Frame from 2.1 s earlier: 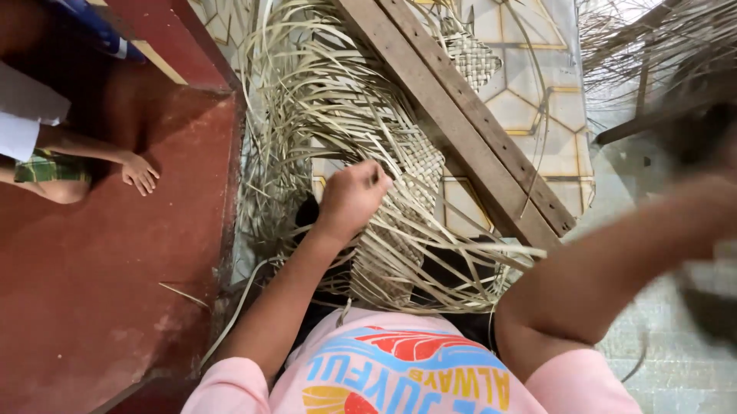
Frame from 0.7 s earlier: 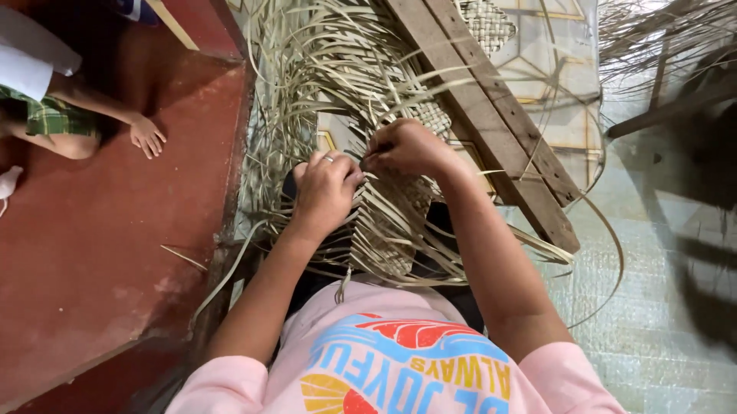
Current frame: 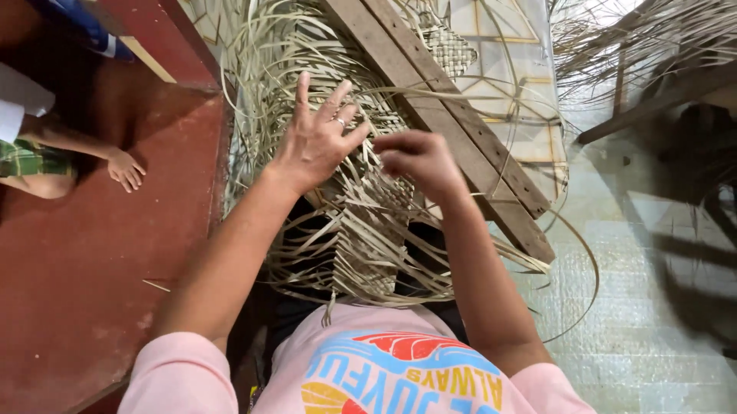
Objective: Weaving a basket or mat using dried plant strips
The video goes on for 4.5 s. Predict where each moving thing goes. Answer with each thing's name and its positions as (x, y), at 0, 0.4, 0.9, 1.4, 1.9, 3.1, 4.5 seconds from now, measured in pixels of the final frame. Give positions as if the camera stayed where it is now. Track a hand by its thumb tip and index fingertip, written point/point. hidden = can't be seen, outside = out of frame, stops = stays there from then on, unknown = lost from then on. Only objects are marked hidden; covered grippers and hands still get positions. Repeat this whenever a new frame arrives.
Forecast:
partly woven mat of dried strips: (378, 193) (377, 186) (369, 185) (365, 183) (361, 191) (366, 197) (367, 199)
left hand: (337, 140)/(373, 123) (342, 166)/(362, 154) (347, 108)/(338, 110) (109, 140)/(111, 145) (201, 142)/(184, 97) (329, 192)/(332, 187) (331, 207)/(325, 215)
right hand: (379, 162)/(373, 147) (383, 155)/(379, 149) (334, 165)/(337, 161) (355, 149)/(357, 150) (378, 140)/(368, 119) (389, 157)/(383, 148) (361, 179)/(365, 171)

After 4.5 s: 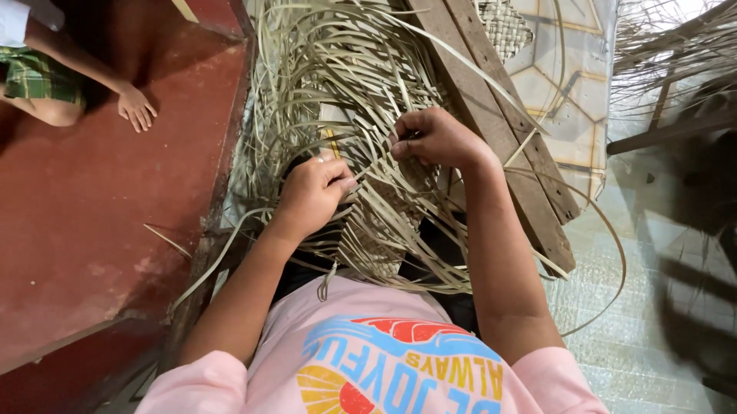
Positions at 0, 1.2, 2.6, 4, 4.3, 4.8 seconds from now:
partly woven mat of dried strips: (394, 178) (390, 181) (395, 180) (401, 167) (398, 169) (399, 155)
left hand: (355, 181)/(348, 189) (333, 161)/(336, 163) (356, 192)/(349, 194) (420, 145)/(403, 90) (379, 106)/(373, 46) (410, 204)/(416, 176)
right hand: (392, 156)/(396, 148) (394, 151)/(395, 143) (402, 156)/(395, 136) (418, 132)/(416, 124) (411, 137)/(408, 127) (471, 172)/(471, 158)

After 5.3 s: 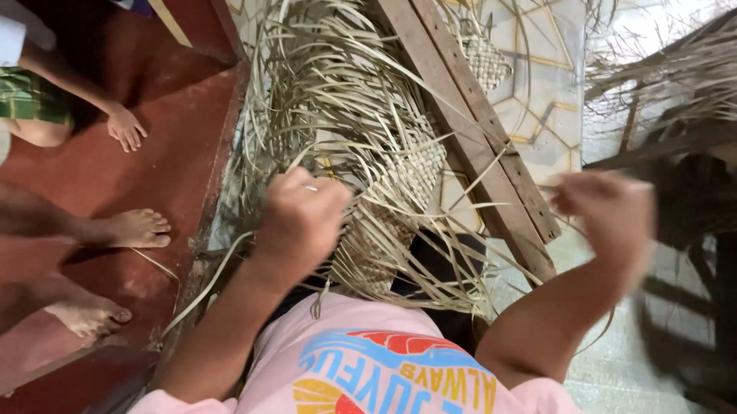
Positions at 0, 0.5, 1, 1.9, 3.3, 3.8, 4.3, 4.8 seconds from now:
long dried plant strip: (443, 210) (403, 201) (332, 176) (349, 185) (419, 202) (402, 273) (237, 82) hidden
left hand: (338, 191)/(339, 203) (402, 200)/(390, 215) (326, 190)/(333, 196) (330, 196)/(345, 192) (422, 205)/(416, 219) (370, 294)/(360, 308) (217, 108)/(226, 112) (388, 143)/(392, 147)
right hand: (578, 173)/(568, 182) (413, 208)/(402, 203) (529, 135)/(525, 137) (555, 143)/(557, 143) (433, 187)/(426, 182) (560, 135)/(545, 129) (542, 140)/(536, 140) (406, 160)/(406, 154)

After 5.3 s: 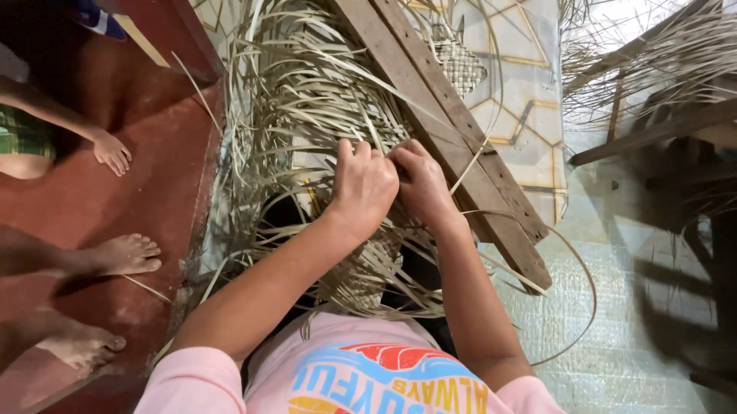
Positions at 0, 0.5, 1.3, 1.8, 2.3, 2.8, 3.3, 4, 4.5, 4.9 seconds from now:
partly woven mat of dried strips: (380, 201) (374, 208) (361, 210) (365, 207) (371, 203) (376, 202) (381, 205) (373, 203) (365, 205) (344, 206)
long dried plant strip: hidden hidden hidden (219, 184) (275, 152) (199, 104) (233, 119) (219, 132) (173, 154) (241, 163)
left hand: (383, 167)/(382, 172) (315, 103)/(310, 131) (314, 160)/(317, 172) (343, 172)/(342, 154) (216, 116)/(230, 107) (243, 134)/(162, 73) (388, 146)/(393, 155) (372, 153)/(383, 145) (291, 91)/(283, 106) (380, 164)/(374, 158)
right hand: (389, 176)/(385, 165) (388, 168)/(386, 169) (348, 188)/(357, 190) (381, 217)/(388, 222) (383, 241)/(391, 242) (405, 168)/(397, 154) (395, 163)/(393, 158) (390, 165)/(390, 162) (391, 168)/(389, 159) (385, 175)/(380, 170)

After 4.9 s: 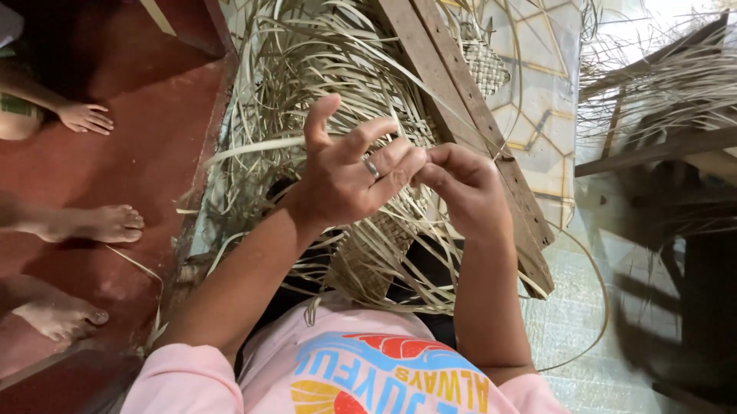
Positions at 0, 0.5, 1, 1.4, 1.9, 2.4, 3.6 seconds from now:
partly woven mat of dried strips: (394, 207) (394, 207) (394, 207) (394, 207) (394, 207) (394, 207) (407, 185)
long dried plant strip: (276, 144) (337, 135) (327, 145) (407, 213) (420, 285) (208, 202) (377, 191)
left hand: (419, 159)/(414, 152) (299, 102)/(274, 94) (258, 65)/(245, 66) (394, 221)/(401, 203) (353, 326)/(379, 332) (305, 181)/(316, 152) (368, 209)/(353, 227)
right hand: (421, 171)/(413, 166) (442, 205)/(423, 193) (410, 283)/(416, 293) (394, 250)/(407, 239) (441, 209)/(433, 211) (393, 159)/(388, 157) (407, 154)/(410, 150)

